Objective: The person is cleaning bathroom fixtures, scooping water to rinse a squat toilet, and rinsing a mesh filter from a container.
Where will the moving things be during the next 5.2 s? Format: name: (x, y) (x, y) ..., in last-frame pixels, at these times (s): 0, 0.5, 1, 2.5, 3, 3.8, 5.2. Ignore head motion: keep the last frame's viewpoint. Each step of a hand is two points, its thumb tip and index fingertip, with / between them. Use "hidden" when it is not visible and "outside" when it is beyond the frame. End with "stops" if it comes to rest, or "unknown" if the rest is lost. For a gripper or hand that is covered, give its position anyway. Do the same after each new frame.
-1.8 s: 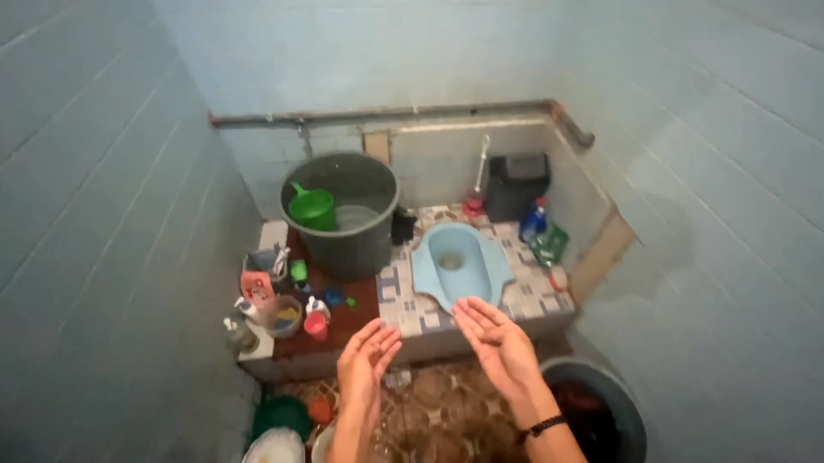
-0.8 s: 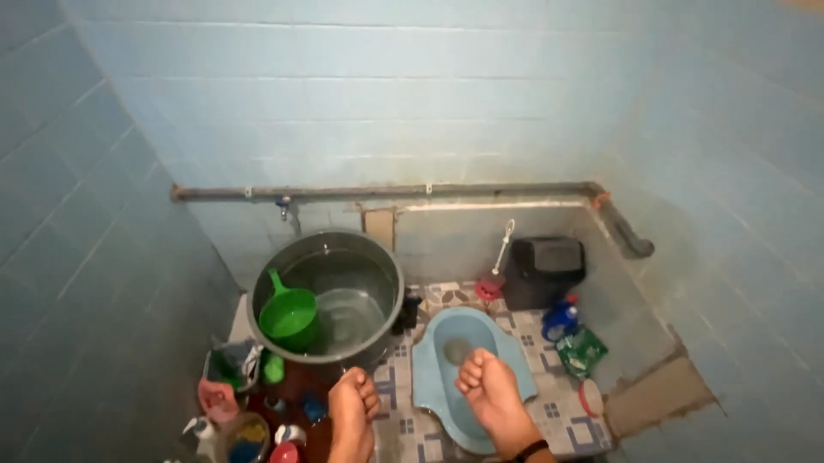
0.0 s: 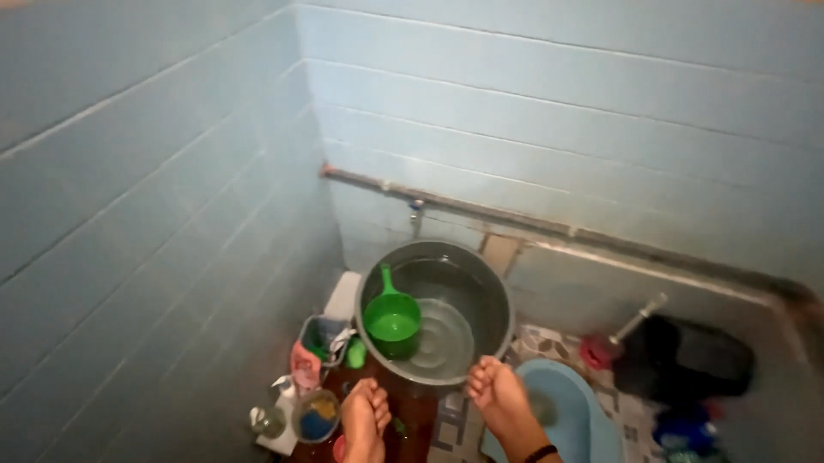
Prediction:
green plastic water dipper: (391, 319) (391, 319) (393, 322) (493, 311) (584, 324) (668, 386) outside
left hand: (371, 386)/(374, 385) (362, 369)/(365, 356) (382, 356)/(383, 349) (450, 336)/(454, 335) (512, 352)/(510, 344) (596, 381)/(596, 376) outside/(631, 457)
right hand: (482, 377)/(486, 364) (406, 308)/(397, 308) (404, 305)/(394, 288) (503, 334)/(504, 344) (587, 340)/(583, 350) (673, 400)/(666, 399) outside

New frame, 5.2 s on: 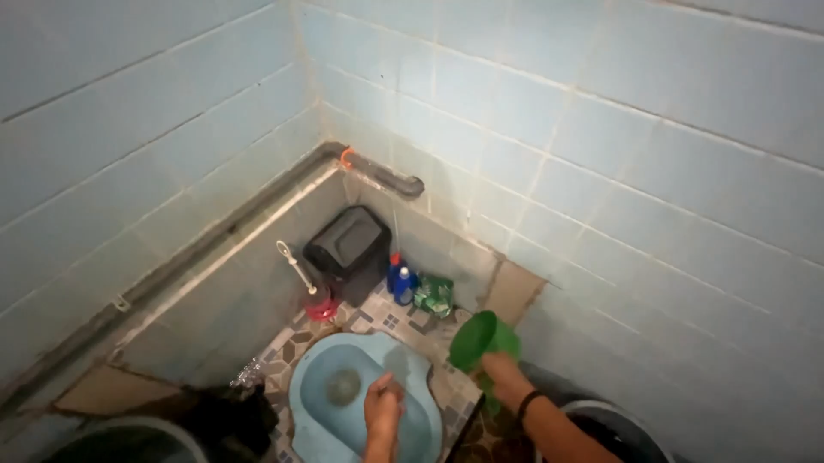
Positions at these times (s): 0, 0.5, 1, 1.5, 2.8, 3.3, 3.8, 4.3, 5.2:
green plastic water dipper: (484, 345) (533, 383) (558, 382) (513, 375) outside outside outside outside outside
left hand: (394, 387)/(390, 378) (425, 417)/(427, 400) (495, 414)/(488, 396) (456, 421)/(449, 403) outside outside outside outside outside
right hand: (476, 361)/(473, 360) (520, 416)/(519, 407) (561, 457)/(566, 431) outside/(533, 422) outside outside outside outside outside

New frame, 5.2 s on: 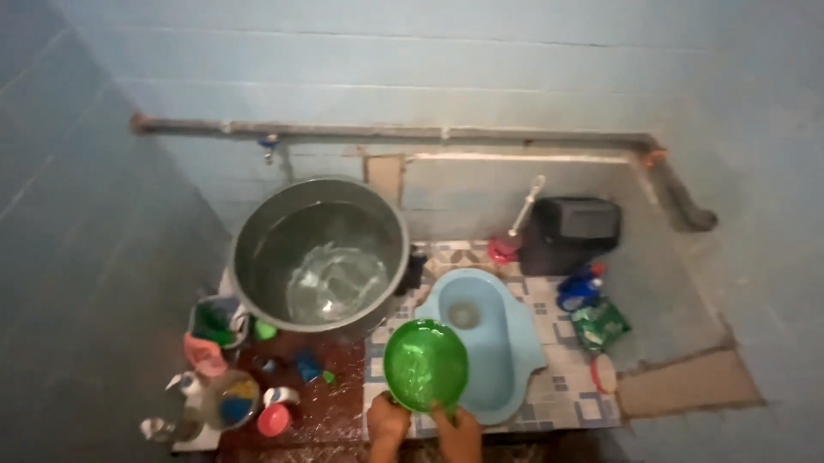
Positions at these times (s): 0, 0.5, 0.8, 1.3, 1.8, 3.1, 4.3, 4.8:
green plastic water dipper: (425, 365) (488, 296) (481, 264) (489, 292) (517, 379) outside (454, 434) (312, 286)
left hand: (409, 399)/(398, 396) (442, 339)/(437, 330) (431, 325)/(420, 317) (418, 357)/(410, 339) (434, 401)/(434, 398) outside/(517, 461) (369, 423)/(340, 401) (295, 380)/(283, 366)
right hand: (434, 403)/(432, 409) (481, 344)/(481, 356) (474, 317)/(472, 325) (479, 359)/(483, 359) (500, 449)/(507, 430) outside (451, 450)/(462, 419) (352, 332)/(358, 325)

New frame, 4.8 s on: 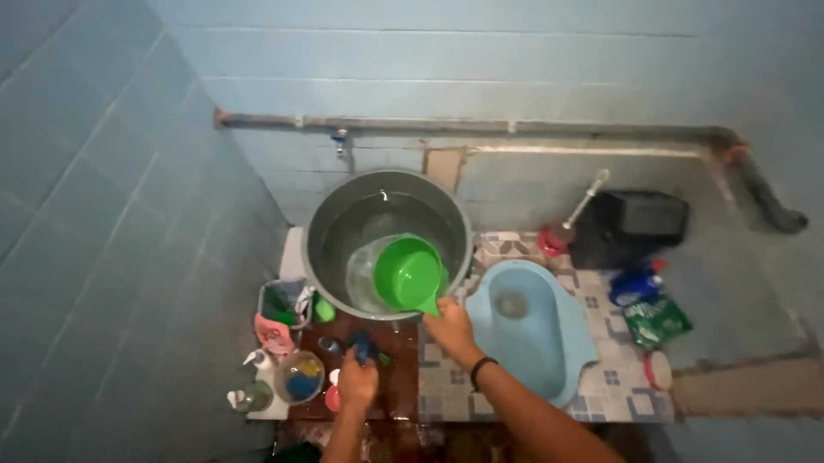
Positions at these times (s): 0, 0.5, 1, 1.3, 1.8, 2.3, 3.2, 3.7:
green plastic water dipper: (411, 274) (387, 241) (386, 230) (388, 234) (354, 210) (354, 210) hidden hidden
left hand: (368, 357)/(355, 344) (356, 336)/(359, 329) (365, 346)/(373, 343) (359, 366)/(361, 361) (364, 357)/(370, 352) (417, 291)/(435, 291) outside outside
right hand: (427, 315)/(432, 309) (402, 282)/(403, 281) (401, 277)/(405, 273) (404, 291)/(401, 292) (393, 274)/(399, 284) (411, 304)/(420, 284) outside outside

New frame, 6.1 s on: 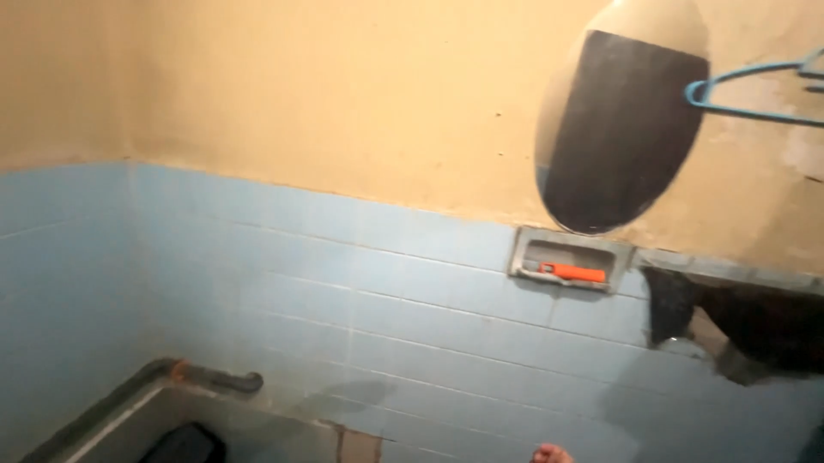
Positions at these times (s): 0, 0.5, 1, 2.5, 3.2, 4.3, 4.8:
right hand: (541, 444)/(535, 435) (502, 402)/(495, 400) (505, 372)/(496, 372) (439, 439)/(426, 436) (389, 421)/(365, 424) (287, 426)/(265, 415) (292, 411)/(298, 407)

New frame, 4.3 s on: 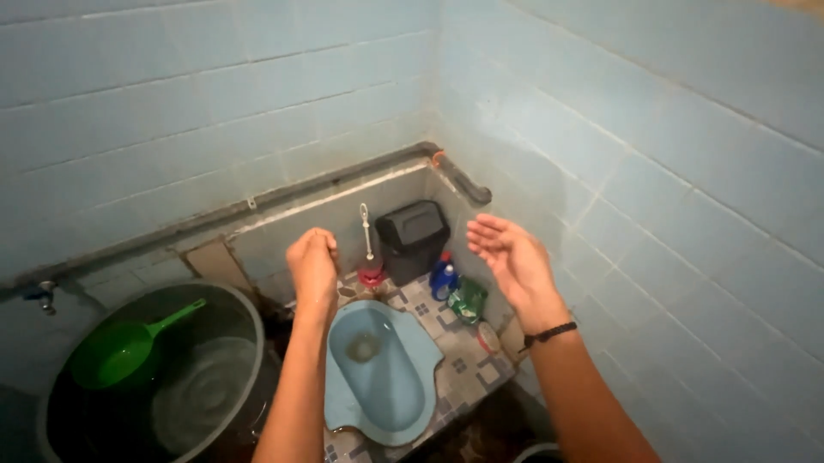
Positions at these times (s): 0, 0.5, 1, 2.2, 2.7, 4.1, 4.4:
left hand: (322, 239)/(334, 248) (325, 251)/(331, 249) (363, 210)/(375, 203) (246, 265)/(237, 244) outside outside outside
right hand: (491, 238)/(479, 219) (502, 230)/(508, 230) (504, 215)/(497, 206) (366, 211)/(346, 211) (213, 411)/(178, 425) outside outside

